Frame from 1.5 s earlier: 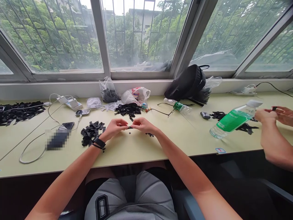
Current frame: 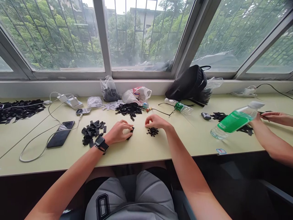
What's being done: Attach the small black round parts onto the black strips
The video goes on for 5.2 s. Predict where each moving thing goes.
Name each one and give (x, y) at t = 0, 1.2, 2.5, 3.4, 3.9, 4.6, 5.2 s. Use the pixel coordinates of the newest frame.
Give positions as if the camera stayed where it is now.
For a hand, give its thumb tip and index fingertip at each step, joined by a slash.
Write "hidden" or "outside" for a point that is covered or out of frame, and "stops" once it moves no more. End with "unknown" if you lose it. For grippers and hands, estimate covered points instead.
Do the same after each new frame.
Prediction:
black strip: (131, 133) (131, 131) (132, 132) (130, 127) (132, 126) (137, 131) hidden
left hand: (132, 134)/(134, 132) (132, 132)/(134, 126) (132, 134)/(133, 127) (130, 125)/(129, 129) (131, 126)/(132, 126) (128, 122)/(127, 122) (123, 125)/(123, 125)
right hand: (146, 127)/(146, 126) (140, 124)/(139, 124) (134, 130)/(134, 132) (133, 129)/(129, 126) (131, 125)/(132, 121) (133, 126)/(135, 131) (139, 120)/(140, 122)

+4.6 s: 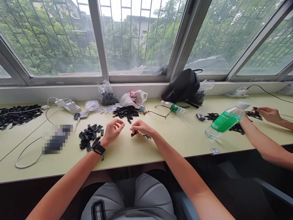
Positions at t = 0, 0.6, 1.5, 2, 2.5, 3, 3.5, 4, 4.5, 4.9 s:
black strip: hidden hidden (115, 125) (125, 127) (125, 130) (126, 129) (125, 126) (130, 129) (129, 131) (129, 132)
left hand: (125, 125)/(124, 125) (120, 128)/(120, 128) (115, 125)/(113, 128) (125, 128)/(126, 127) (125, 129)/(126, 127) (127, 129)/(127, 129) (125, 125)/(124, 130) (126, 129)/(124, 130) (126, 132)/(125, 133) (124, 132)/(127, 128)
right hand: (130, 129)/(132, 134) (136, 123)/(137, 124) (152, 131)/(151, 132) (150, 132)/(150, 134) (133, 131)/(131, 132) (128, 132)/(128, 132) (130, 128)/(131, 131) (135, 128)/(137, 130) stops

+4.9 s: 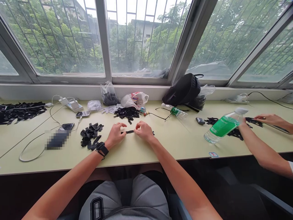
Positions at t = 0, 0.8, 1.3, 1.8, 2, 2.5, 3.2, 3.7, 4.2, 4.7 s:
left hand: (124, 132)/(127, 128) (126, 133)/(131, 131) (125, 132)/(129, 130) (129, 137)/(132, 133) (130, 138)/(132, 132) (130, 139)/(132, 134) (130, 139)/(133, 133) (127, 134)/(128, 136) (127, 129)/(127, 127) (129, 130)/(128, 129)
right hand: (136, 130)/(137, 131) (143, 136)/(142, 136) (139, 132)/(138, 133) (135, 133)/(131, 130) (133, 132)/(130, 129) (132, 135)/(128, 133) (132, 134)/(131, 132) (131, 134)/(129, 134) (131, 130)/(129, 128) (130, 131)/(130, 130)

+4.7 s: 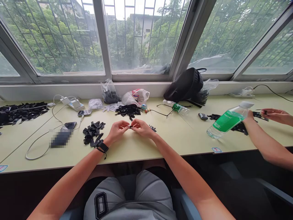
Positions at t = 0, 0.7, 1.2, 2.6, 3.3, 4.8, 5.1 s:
black strip: (131, 126) (131, 119) hidden hidden hidden hidden hidden
black strip: hidden hidden hidden (121, 121) (126, 123) (131, 124) (130, 125)
left hand: (130, 127)/(130, 126) (126, 125)/(126, 124) (104, 131)/(98, 133) (124, 124)/(120, 123) (127, 121)/(127, 127) (130, 126)/(129, 129) (130, 125)/(129, 128)
right hand: (132, 129)/(131, 127) (135, 124)/(133, 121) (136, 124)/(135, 125) (152, 128)/(151, 128) (135, 130)/(132, 131) (134, 122)/(135, 125) (138, 117)/(139, 120)

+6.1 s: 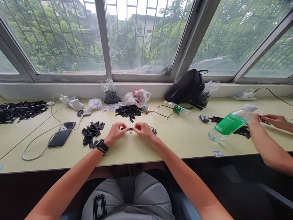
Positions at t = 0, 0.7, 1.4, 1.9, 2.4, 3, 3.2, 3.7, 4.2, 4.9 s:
black strip: (131, 129) (131, 132) (127, 134) (129, 135) (131, 134) (131, 134) (131, 134) (131, 134) (131, 135) (131, 130)
left hand: (129, 128)/(127, 130) (128, 133)/(130, 131) (127, 133)/(132, 131) (132, 136)/(133, 132) (133, 137)/(134, 130) (133, 137)/(134, 130) (133, 137)/(135, 130) (133, 137)/(134, 130) (133, 137)/(134, 131) (131, 130)/(128, 134)
right hand: (133, 128)/(137, 132) (132, 130)/(136, 131) (152, 127)/(152, 127) (150, 126)/(150, 127) (134, 130)/(132, 129) (133, 131)/(130, 126) stops

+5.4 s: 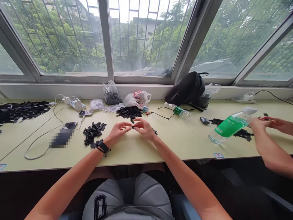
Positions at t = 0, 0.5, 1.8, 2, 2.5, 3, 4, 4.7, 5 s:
black strip: hidden hidden hidden hidden hidden hidden (110, 120) (123, 127) (127, 126)
left hand: (132, 127)/(132, 126) (131, 128)/(129, 126) (128, 131)/(129, 132) (128, 132)/(129, 132) (127, 131)/(128, 132) (103, 126)/(103, 126) (108, 119)/(111, 118) (122, 126)/(124, 125) (126, 127)/(127, 124)
right hand: (134, 128)/(134, 122) (133, 130)/(133, 126) (134, 124)/(133, 125) (134, 122)/(132, 120) (149, 122)/(148, 123) (149, 125)/(148, 125) (154, 130)/(155, 130) (134, 134)/(133, 137) (131, 129)/(133, 127)

